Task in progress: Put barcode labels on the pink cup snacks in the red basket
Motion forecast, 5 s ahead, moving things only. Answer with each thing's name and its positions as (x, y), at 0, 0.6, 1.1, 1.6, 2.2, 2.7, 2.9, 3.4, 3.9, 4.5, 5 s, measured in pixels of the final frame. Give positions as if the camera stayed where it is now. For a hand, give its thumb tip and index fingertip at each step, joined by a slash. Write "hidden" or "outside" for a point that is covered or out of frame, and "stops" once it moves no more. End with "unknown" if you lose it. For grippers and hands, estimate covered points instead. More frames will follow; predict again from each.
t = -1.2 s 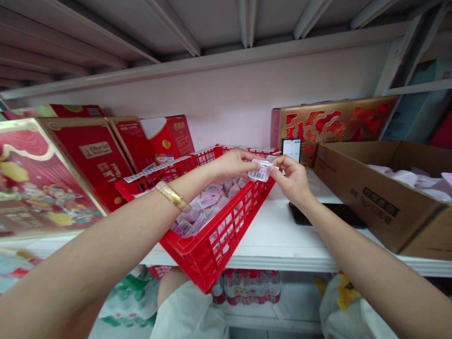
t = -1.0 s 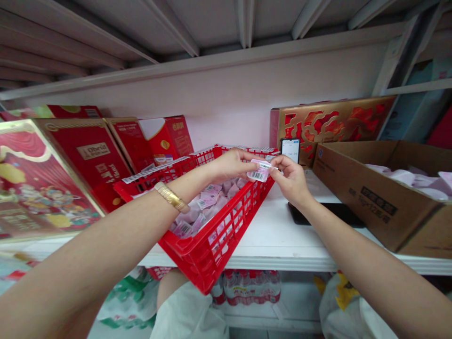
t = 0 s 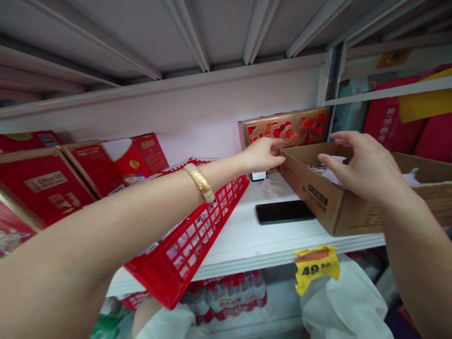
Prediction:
red plastic basket: (180, 226) (176, 225) (168, 233) stops
pink cup snack: hidden hidden hidden hidden hidden hidden (208, 201) (209, 178) (207, 170) (218, 186) (217, 187)
white barcode label: hidden hidden hidden hidden hidden (226, 181) (227, 180) (228, 175) (233, 170) (223, 178) (220, 181)
left hand: (280, 162)/(282, 145) (211, 205)/(200, 214) (201, 193)/(192, 205) (213, 209)/(214, 205) (209, 216)/(212, 217) (209, 219)/(212, 213) (210, 213)/(209, 207) (217, 190)/(218, 180) (211, 169)/(214, 172) (220, 187)/(226, 183) (219, 184)/(228, 183)
right hand: (317, 159)/(327, 139) (252, 184)/(249, 183) (235, 168)/(231, 169) (228, 191)/(230, 188) (230, 188)/(230, 189) (231, 181)/(231, 184) (232, 180)/(230, 181) (233, 178)/(230, 177) (237, 174)/(235, 169) (230, 181)/(226, 180) (227, 185)/(224, 185)

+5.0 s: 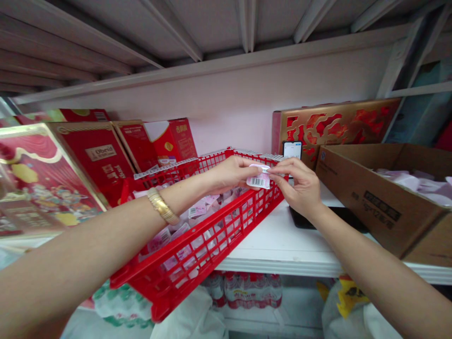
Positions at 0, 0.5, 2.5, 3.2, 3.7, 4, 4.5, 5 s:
red plastic basket: (201, 218) (201, 218) (201, 218) (206, 214) (204, 206) (208, 205) stops
left hand: (262, 173)/(270, 174) (265, 177)/(273, 174) (273, 153)/(254, 163) (225, 214)/(222, 215) (220, 197)/(213, 202) (231, 185)/(228, 184) (223, 203)/(229, 199) (228, 212)/(233, 203)
right hand: (272, 175)/(268, 175) (273, 176)/(275, 178) (311, 167)/(308, 164) (303, 165)/(298, 165) (292, 158)/(288, 160) (262, 182)/(263, 183) (260, 189)/(257, 189) (268, 172)/(265, 177)

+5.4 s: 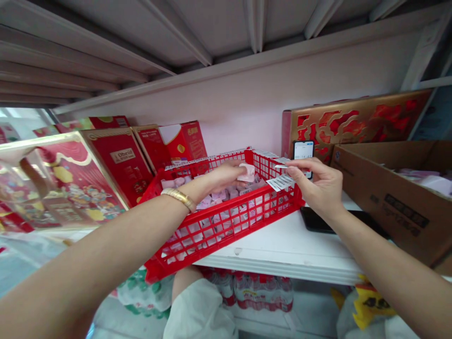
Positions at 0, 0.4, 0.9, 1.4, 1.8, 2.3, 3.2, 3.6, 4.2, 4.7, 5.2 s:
pink cup snack: (246, 172) (255, 161) (254, 165) (257, 168) (257, 171) (257, 172) (257, 175) (261, 169) (402, 155) hidden hidden
white barcode label: (281, 167) (277, 160) (263, 156) (259, 160) (259, 162) (262, 163) (262, 165) (266, 160) (417, 146) hidden hidden
left hand: (249, 175)/(252, 171) (255, 162)/(262, 155) (258, 167)/(258, 158) (261, 168)/(263, 163) (260, 166)/(263, 164) (261, 165)/(262, 167) (260, 170)/(264, 169) (260, 167)/(268, 162) (392, 160)/(405, 154) (316, 144)/(323, 129) (256, 199)/(267, 197)
right hand: (289, 169)/(285, 167) (283, 164)/(279, 159) (270, 159)/(266, 157) (268, 163)/(262, 162) (269, 171)/(262, 165) (271, 175)/(262, 168) (272, 177)/(265, 173) (273, 172)/(271, 160) (383, 171)/(398, 149) (398, 162)/(410, 134) (279, 185)/(277, 182)

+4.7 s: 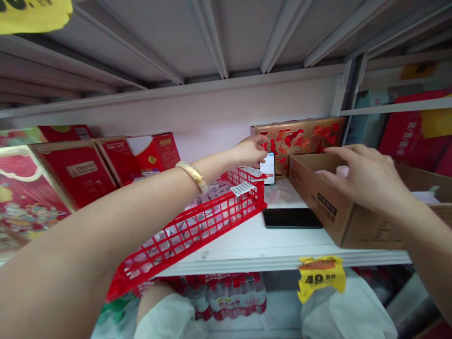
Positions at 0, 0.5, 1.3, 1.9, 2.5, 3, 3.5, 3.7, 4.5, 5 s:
left hand: (265, 159)/(271, 146) (222, 206)/(232, 204) (227, 212)/(231, 211) (228, 195)/(227, 196) (226, 179)/(230, 171) (229, 174)/(235, 170) (233, 177)/(237, 175) stops
right hand: (317, 171)/(322, 152) (236, 193)/(236, 190) (235, 196)/(235, 197) (240, 172)/(239, 176) (246, 172)/(247, 169) (243, 175)/(241, 173) (240, 179)/(237, 176) (239, 182)/(236, 175) stops

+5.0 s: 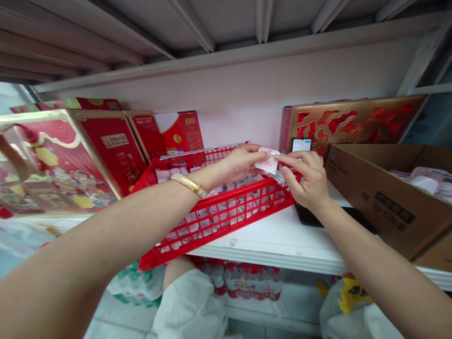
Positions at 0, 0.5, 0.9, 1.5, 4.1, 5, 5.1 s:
pink cup snack: (268, 160) (268, 159) (269, 158) (286, 154) hidden hidden hidden
white barcode label: (275, 153) (275, 153) (276, 152) (296, 149) hidden hidden hidden
white barcode label: hidden hidden hidden hidden (278, 172) (291, 151) (291, 152)
left hand: (272, 157)/(275, 156) (273, 154)/(277, 154) (271, 153)/(276, 151) (293, 151)/(294, 149) (248, 189)/(251, 183) (280, 155)/(277, 146) (281, 158)/(279, 148)
right hand: (282, 168)/(275, 160) (283, 169)/(275, 157) (282, 170)/(274, 158) (282, 168)/(291, 141) (279, 170)/(275, 177) (296, 154)/(298, 151) (296, 154)/(297, 151)

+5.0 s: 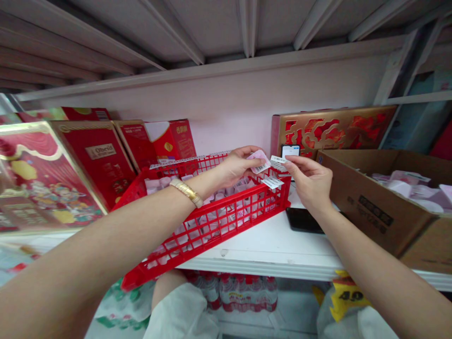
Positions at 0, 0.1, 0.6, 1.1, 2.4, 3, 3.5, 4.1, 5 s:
pink cup snack: (259, 161) (260, 163) (268, 169) (269, 171) (267, 170) (272, 171) (376, 148) hidden hidden
white barcode label: (278, 160) (278, 161) (273, 164) (273, 162) (270, 160) (277, 162) (391, 139) hidden hidden
left hand: (267, 164)/(265, 155) (269, 166)/(267, 157) (274, 176)/(278, 165) (272, 168)/(280, 166) (266, 166)/(277, 162) (270, 165)/(271, 172) (365, 144)/(377, 144) (259, 158)/(260, 159) (235, 207)/(236, 202)
right hand: (283, 162)/(285, 159) (282, 163)/(283, 160) (281, 167)/(279, 163) (280, 169)/(278, 161) (284, 172)/(276, 163) (267, 181)/(272, 159) (366, 162)/(384, 129) (319, 175)/(318, 171) (268, 192)/(268, 186)

